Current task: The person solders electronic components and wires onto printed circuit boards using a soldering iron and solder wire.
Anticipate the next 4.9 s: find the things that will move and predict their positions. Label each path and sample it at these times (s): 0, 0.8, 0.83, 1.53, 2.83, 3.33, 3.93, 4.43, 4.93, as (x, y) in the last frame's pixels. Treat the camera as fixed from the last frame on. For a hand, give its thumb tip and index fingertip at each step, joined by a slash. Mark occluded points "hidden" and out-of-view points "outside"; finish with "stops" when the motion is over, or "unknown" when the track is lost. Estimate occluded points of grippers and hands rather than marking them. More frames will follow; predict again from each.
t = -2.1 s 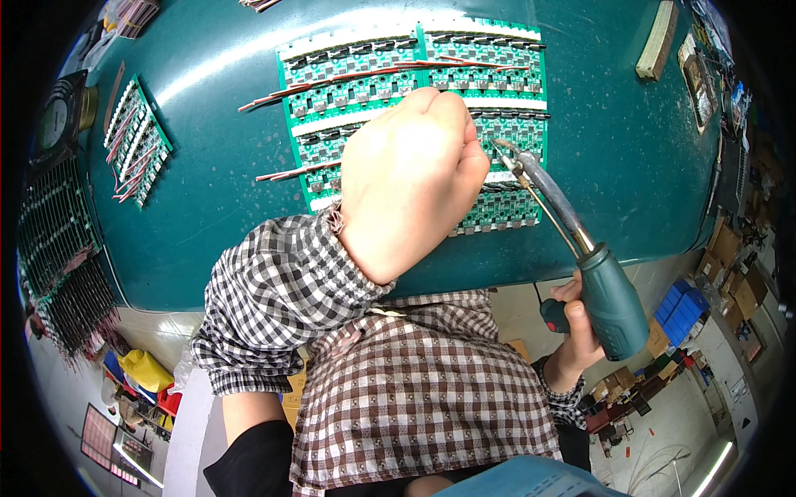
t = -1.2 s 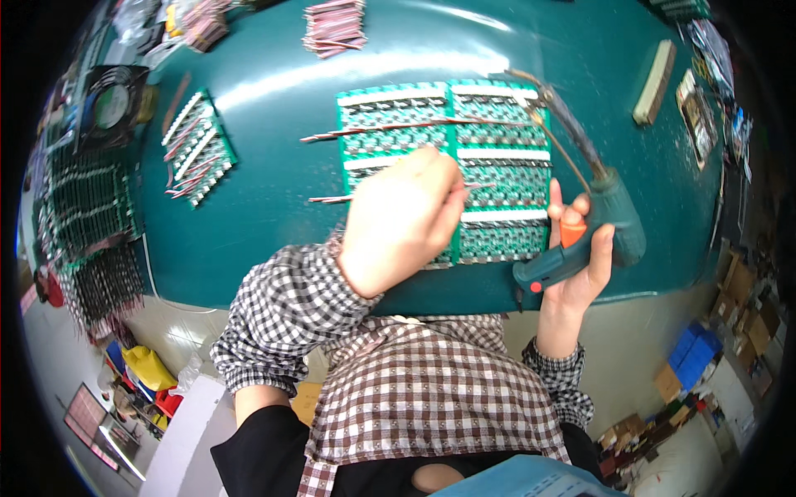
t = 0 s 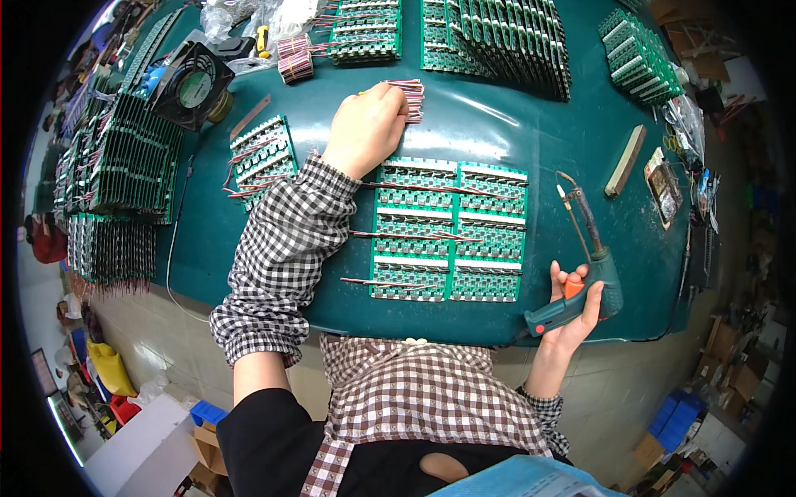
green soldering gun: (601, 270) (691, 278) (690, 282) (586, 295) (595, 313) (593, 322) (580, 325) (574, 323) (579, 309)
short red and white wire lead: hidden (456, 190) (454, 191) (508, 224) hidden hidden (472, 242) (472, 244) hidden
left hand: (400, 116)/(398, 110) (441, 191)/(438, 186) (442, 194)/(441, 189) (505, 224)/(509, 221) (459, 241)/(462, 235) (472, 242)/(466, 238) (474, 242)/(472, 237) (473, 243)/(471, 238) (466, 235)/(462, 234)
right hand: (603, 283)/(582, 269) (677, 273)/(682, 274) (677, 272)/(682, 273) (585, 315)/(560, 297) (588, 338)/(572, 311) (583, 345)/(572, 321) (567, 344)/(561, 327) (560, 344)/(555, 328) (573, 320)/(554, 315)

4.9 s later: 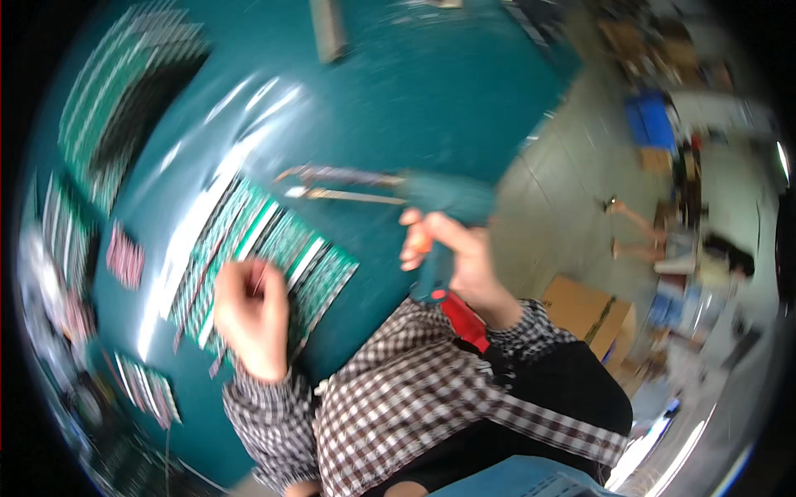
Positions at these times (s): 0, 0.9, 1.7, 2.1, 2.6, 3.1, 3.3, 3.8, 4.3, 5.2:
green soldering gun: (425, 195) (407, 179) (439, 187) (441, 196) (430, 216) (421, 223) (420, 223) (431, 219) (425, 223) (424, 225)
short red and white wire lead: hidden hidden (235, 286) (271, 276) stops
left hand: (265, 270)/(261, 275) (232, 273)/(230, 279) (238, 278)/(234, 279) (272, 274)/(266, 273) stops
right hand: (430, 216)/(409, 227) (399, 202)/(384, 211) (456, 221)/(426, 209) (457, 230)/(432, 216) (439, 257)/(424, 233) (428, 266)/(420, 238) (426, 267)/(419, 237) (438, 264)/(427, 233) (431, 271)/(423, 238) (430, 274)/(423, 238)

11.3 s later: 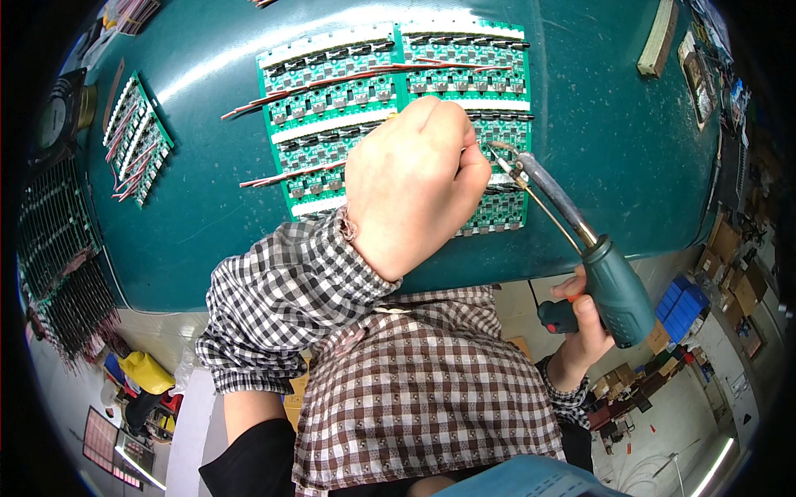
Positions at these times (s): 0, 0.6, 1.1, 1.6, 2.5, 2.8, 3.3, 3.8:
green soldering gun: (603, 262) (602, 262) (602, 263) (605, 266) (654, 202) (646, 191) stops
short red and white wire lead: (464, 149) (463, 150) (463, 150) (459, 150) (452, 149) (437, 147) stops
right hand: (577, 300)/(584, 262) (575, 299)/(583, 261) (574, 297)/(580, 262) (574, 299)/(582, 262) (657, 224)/(624, 198) (649, 215)/(618, 188) (650, 207)/(621, 186) (646, 207)/(619, 187)

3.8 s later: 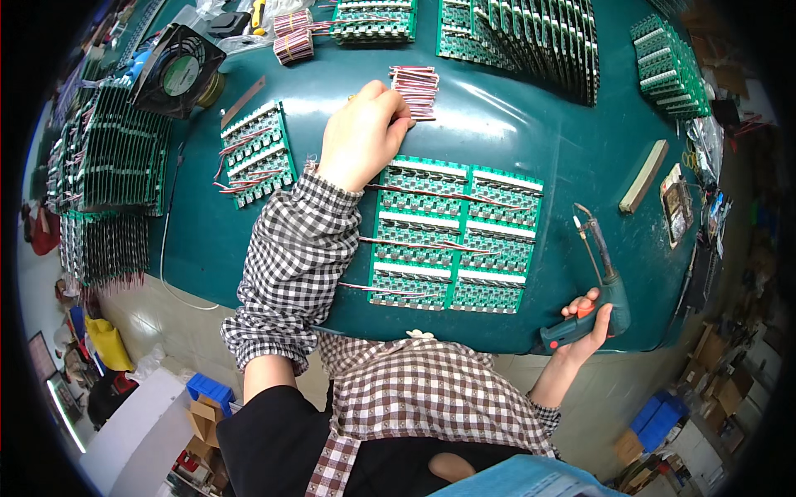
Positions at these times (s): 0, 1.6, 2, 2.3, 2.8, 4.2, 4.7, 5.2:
green soldering gun: (612, 291) (615, 297) (615, 295) (616, 294) hidden (615, 316) (608, 322) (608, 327)
short red and white wire lead: (417, 119) (447, 133) (449, 131) (452, 127) (453, 132) hidden hidden hidden
left hand: (407, 120)/(399, 116) (437, 130)/(431, 123) (443, 127)/(431, 121) (443, 125)/(436, 117) (446, 131)/(440, 125) (498, 257)/(503, 250) (491, 244)/(494, 240) (497, 250)/(501, 247)

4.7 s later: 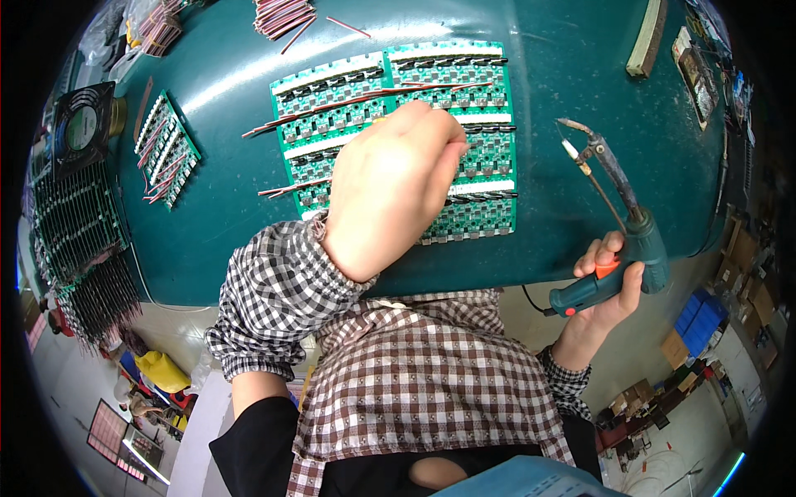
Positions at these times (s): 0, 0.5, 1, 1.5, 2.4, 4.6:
green soldering gun: (642, 235) (643, 242) (643, 263) (624, 262) (608, 269) (607, 273)
right hand: (642, 265)/(612, 238) (643, 275)/(614, 244) (634, 298)/(616, 257) (611, 298)/(602, 261) (577, 306)/(585, 277) (575, 306)/(589, 267)

